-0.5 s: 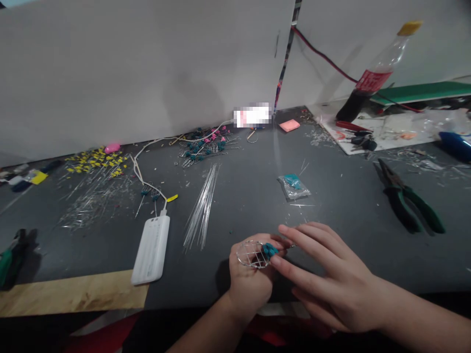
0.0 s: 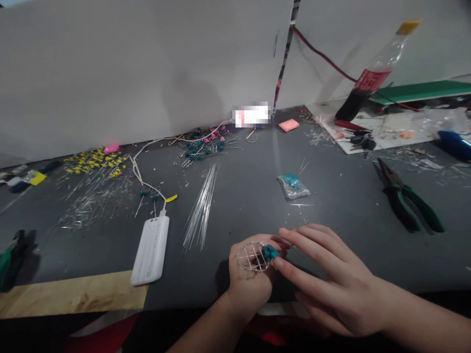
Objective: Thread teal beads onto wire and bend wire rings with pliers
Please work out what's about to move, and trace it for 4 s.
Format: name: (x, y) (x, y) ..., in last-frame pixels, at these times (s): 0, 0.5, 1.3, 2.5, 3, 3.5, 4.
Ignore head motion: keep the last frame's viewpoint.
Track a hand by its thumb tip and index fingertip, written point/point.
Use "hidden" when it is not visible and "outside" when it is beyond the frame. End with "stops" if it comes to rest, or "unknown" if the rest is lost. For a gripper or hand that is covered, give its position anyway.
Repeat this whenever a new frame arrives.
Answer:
wire racket-shaped piece with teal decoration: (269, 253) (270, 257) (271, 257) (240, 239) (256, 249) (297, 307) (297, 328)
short thin silver wire: (300, 204) (300, 204) (300, 204) hidden hidden (373, 319) outside
left hand: (286, 255)/(287, 254) (288, 260)/(288, 255) (292, 263)/(292, 255) (241, 236)/(249, 226) (251, 241)/(266, 235) (291, 285)/(305, 280) (289, 291)/(301, 294)
right hand: (307, 291)/(276, 264) (306, 297)/(277, 269) (305, 300)/(274, 273) (301, 239)/(287, 230) (334, 321)/(313, 317) (373, 302)/(399, 308) outside

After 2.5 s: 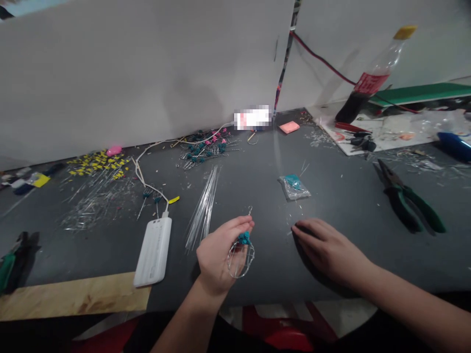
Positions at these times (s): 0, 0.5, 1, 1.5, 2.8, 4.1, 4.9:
wire racket-shaped piece with teal decoration: (244, 239) (260, 249) (301, 306) (302, 326) (303, 319) (302, 316) (303, 309)
left hand: (245, 237)/(252, 226) (255, 241)/(269, 235) (295, 284)/(309, 280) (294, 290)/(306, 293) (294, 288)/(303, 287) (297, 289)/(305, 285) (302, 293)/(311, 284)
right hand: (304, 240)/(290, 231) (338, 321)/(317, 318) (376, 299)/(401, 304) outside outside (353, 343)/outside (357, 286)/(371, 286)

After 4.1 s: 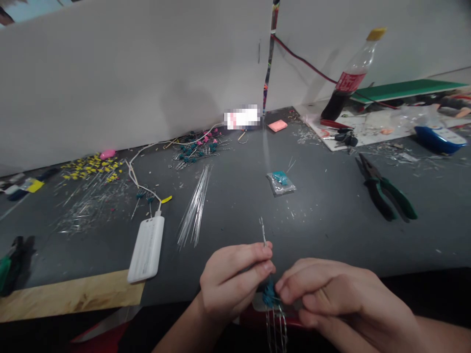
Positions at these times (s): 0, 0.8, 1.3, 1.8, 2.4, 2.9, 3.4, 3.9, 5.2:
wire racket-shaped piece with teal decoration: (270, 293) (271, 287) (274, 285) (274, 285) (275, 286) (275, 287) (275, 287) (275, 287) (249, 212)
short thin silver wire: (292, 305) (302, 267) (303, 266) (298, 265) (298, 265) (298, 267) (298, 267) (297, 264) (292, 206)
left hand: (269, 272)/(274, 266) (272, 274)/(280, 266) (273, 276)/(282, 267) (274, 277)/(285, 268) (274, 275)/(286, 269) (276, 276)/(285, 268) (273, 275)/(286, 269) (276, 274)/(286, 268) (226, 216)/(227, 212)
right hand: (306, 309)/(307, 321) (311, 262)/(322, 261) (306, 267)/(315, 267) (297, 268)/(307, 268) (299, 265)/(308, 265) (299, 266)/(308, 266) (300, 268)/(309, 267) (298, 261)/(307, 263) (289, 209)/(287, 205)

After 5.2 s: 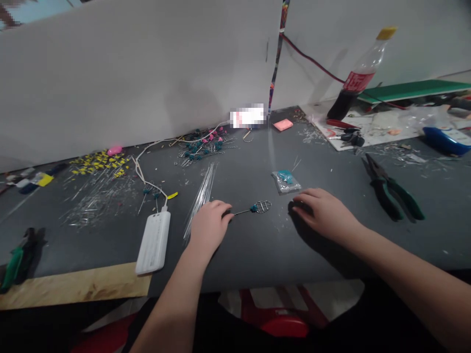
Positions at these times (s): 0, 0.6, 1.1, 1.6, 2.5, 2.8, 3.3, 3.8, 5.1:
wire racket-shaped piece with teal decoration: (254, 209) (267, 211) (274, 211) (268, 214) stops
short thin silver wire: (297, 204) hidden hidden hidden (309, 205) stops
left hand: (232, 213)/(233, 209) (247, 210)/(250, 212) (234, 226)/(233, 208) (226, 223)/(230, 226) (257, 245)/(260, 247) (241, 240)/(245, 243) (236, 231)/(238, 233) (240, 232)/(239, 234) (232, 243)/(230, 240)
right hand: (295, 207)/(293, 203) (285, 208)/(282, 210) (293, 210)/(289, 210) (289, 211)/(285, 210) (266, 257)/(257, 237) (259, 275)/(250, 249) (259, 263)/(250, 235) (257, 264)/(251, 235) (272, 288)/(259, 257)

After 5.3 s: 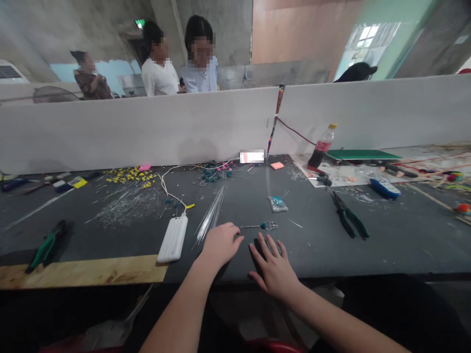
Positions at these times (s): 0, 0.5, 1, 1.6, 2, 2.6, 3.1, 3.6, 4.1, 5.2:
left hand: (241, 236)/(239, 236) (237, 234)/(236, 233) (232, 231)/(231, 231) (233, 231)/(232, 230) (232, 232)/(231, 232) (239, 237)/(237, 236) (239, 237)/(237, 237) (242, 239)/(240, 240) (241, 247)/(238, 251) (256, 242)/(258, 239)
right hand: (254, 271)/(250, 245) (263, 283)/(257, 256) (258, 262)/(257, 239) (260, 275)/(256, 249) (257, 262)/(253, 240) (257, 260)/(251, 237) (268, 291)/(257, 260) (260, 277)/(253, 249) (274, 258)/(256, 246) (305, 223)/(291, 202)

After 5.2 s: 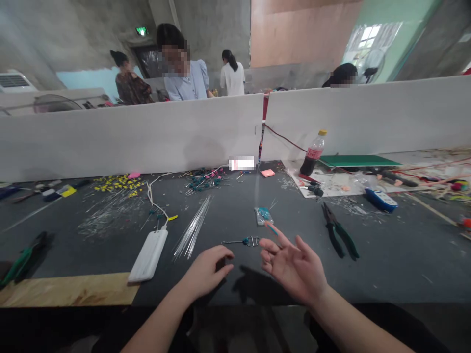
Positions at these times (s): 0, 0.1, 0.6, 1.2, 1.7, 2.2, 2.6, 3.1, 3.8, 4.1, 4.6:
left hand: (230, 264)/(234, 260) (237, 261)/(242, 252) (270, 245)/(274, 238) (263, 259)/(269, 256) (263, 261)/(268, 259) (262, 261)/(266, 258) (262, 262)/(266, 259) (265, 266)/(267, 261) (266, 268)/(267, 261) (269, 269)/(269, 263) (271, 272)/(267, 264)
right hand: (282, 246)/(269, 220) (289, 247)/(268, 224) (291, 248)/(263, 234) (283, 253)/(267, 256) (278, 259)/(263, 259) (277, 259)/(262, 257) (277, 260)/(262, 259) (276, 259)/(260, 260) (277, 259)/(261, 264) stops

